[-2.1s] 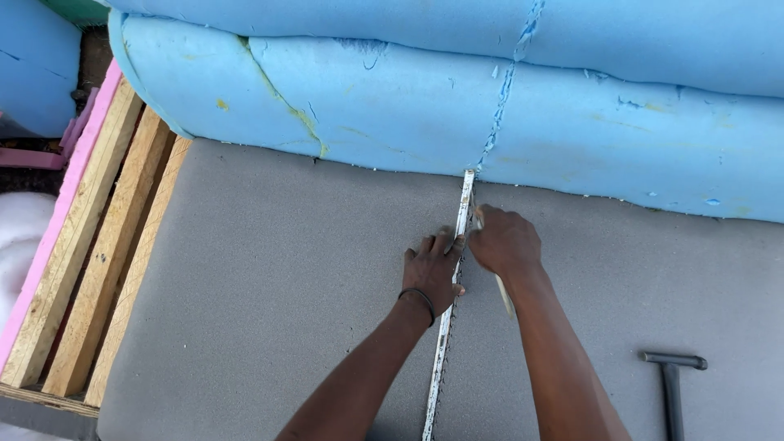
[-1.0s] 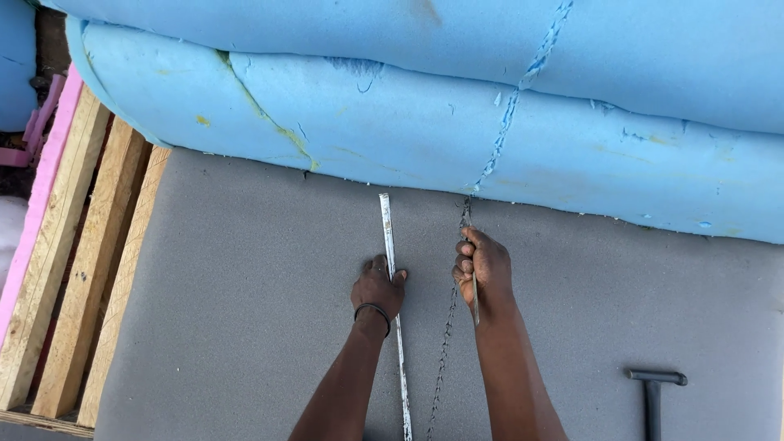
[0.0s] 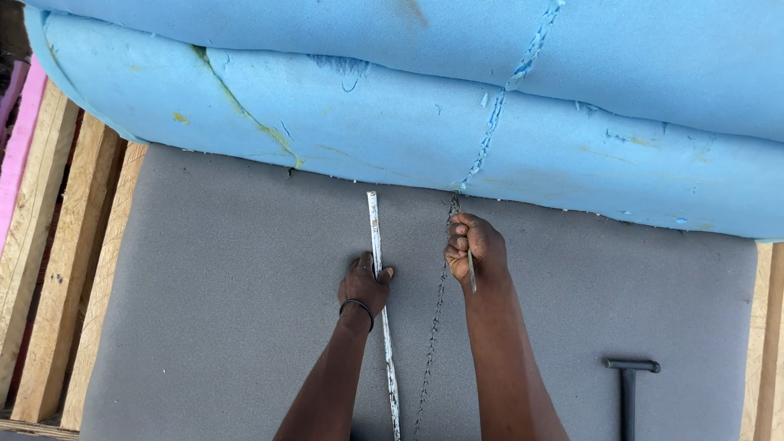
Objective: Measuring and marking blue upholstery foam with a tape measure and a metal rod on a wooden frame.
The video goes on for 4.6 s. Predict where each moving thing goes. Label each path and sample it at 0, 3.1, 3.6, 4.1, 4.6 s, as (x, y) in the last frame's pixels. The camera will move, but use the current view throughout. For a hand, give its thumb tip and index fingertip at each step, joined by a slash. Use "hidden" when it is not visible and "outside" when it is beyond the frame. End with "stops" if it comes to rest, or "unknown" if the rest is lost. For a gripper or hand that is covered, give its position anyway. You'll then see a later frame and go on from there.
yellow tape measure with white tape: (385, 318) hidden outside outside outside
thin metal hacksaw blade: (470, 262) hidden hidden outside outside

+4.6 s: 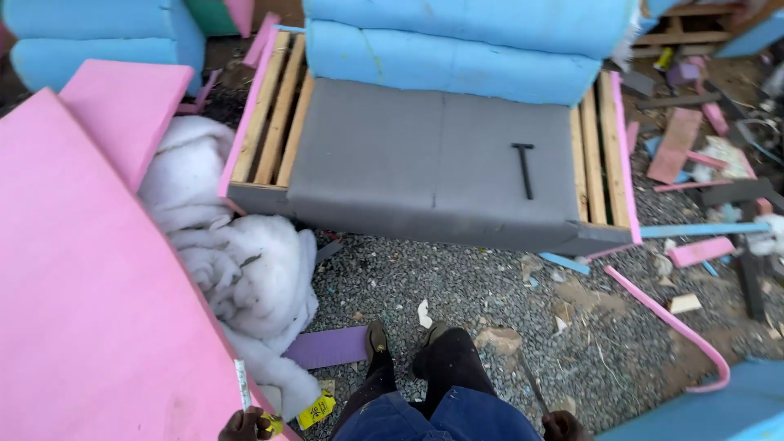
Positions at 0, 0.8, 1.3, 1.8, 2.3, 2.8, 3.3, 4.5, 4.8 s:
yellow tape measure with white tape: (247, 398) (418, 355) outside outside outside outside outside outside outside
thin metal hacksaw blade: (535, 390) (491, 372) (459, 400) outside outside outside outside outside outside
left hand: (264, 408)/(269, 411) (416, 345)/(428, 344) outside/(431, 403) outside outside outside outside outside outside
right hand: (543, 412)/(541, 418) (455, 391)/(474, 366) outside outside outside outside outside outside outside

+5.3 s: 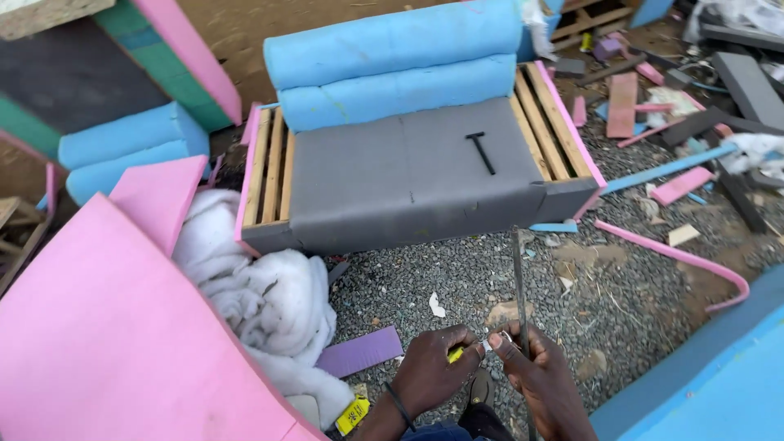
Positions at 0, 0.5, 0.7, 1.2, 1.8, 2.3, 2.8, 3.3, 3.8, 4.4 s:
yellow tape measure with white tape: (462, 353) (488, 354) (490, 366) (483, 343) (430, 314) (413, 318) (414, 325) (401, 336) (390, 342) (387, 343)
thin metal hacksaw blade: (523, 325) (509, 278) (508, 295) (521, 295) (486, 283) (462, 289) (461, 292) (450, 306) (439, 312) (433, 315)
left hand: (481, 346)/(468, 362) (503, 341)/(497, 344) (501, 354)/(491, 369) (495, 332)/(492, 351) (434, 314)/(435, 320) (423, 308)/(425, 316) (425, 318)/(423, 326) (412, 331)/(411, 339) (400, 336)/(399, 343) (395, 337)/(395, 344)
right hand: (494, 337)/(493, 344) (466, 321)/(466, 325) (487, 328)/(492, 332) (500, 315)/(507, 323) (462, 291)/(462, 297) (437, 296)/(436, 294) (440, 304)/(438, 303) (428, 317)/(426, 317) (416, 324)/(414, 325) (412, 326)/(409, 326)

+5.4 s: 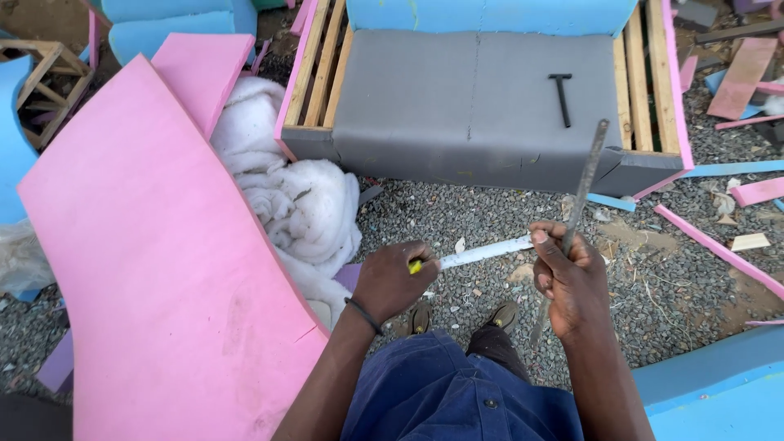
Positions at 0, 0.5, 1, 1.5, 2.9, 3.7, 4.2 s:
yellow tape measure with white tape: (456, 260) (451, 284) (451, 285) (451, 290) (449, 291) (450, 272) (467, 179)
thin metal hacksaw blade: (571, 233) (596, 271) (550, 269) (567, 287) (554, 295) (545, 271) (560, 155)
left hand: (439, 262)/(433, 271) (419, 293)/(411, 303) (420, 296)/(412, 307) (420, 299)/(413, 311) (415, 301)/(410, 320) (419, 280)/(414, 296) (451, 188)/(445, 201)
right hand: (536, 234)/(532, 227) (588, 267)/(556, 264) (552, 286)/(530, 289) (568, 292)/(573, 272) (555, 289)/(572, 255) (546, 265)/(560, 235) (560, 152)/(569, 134)

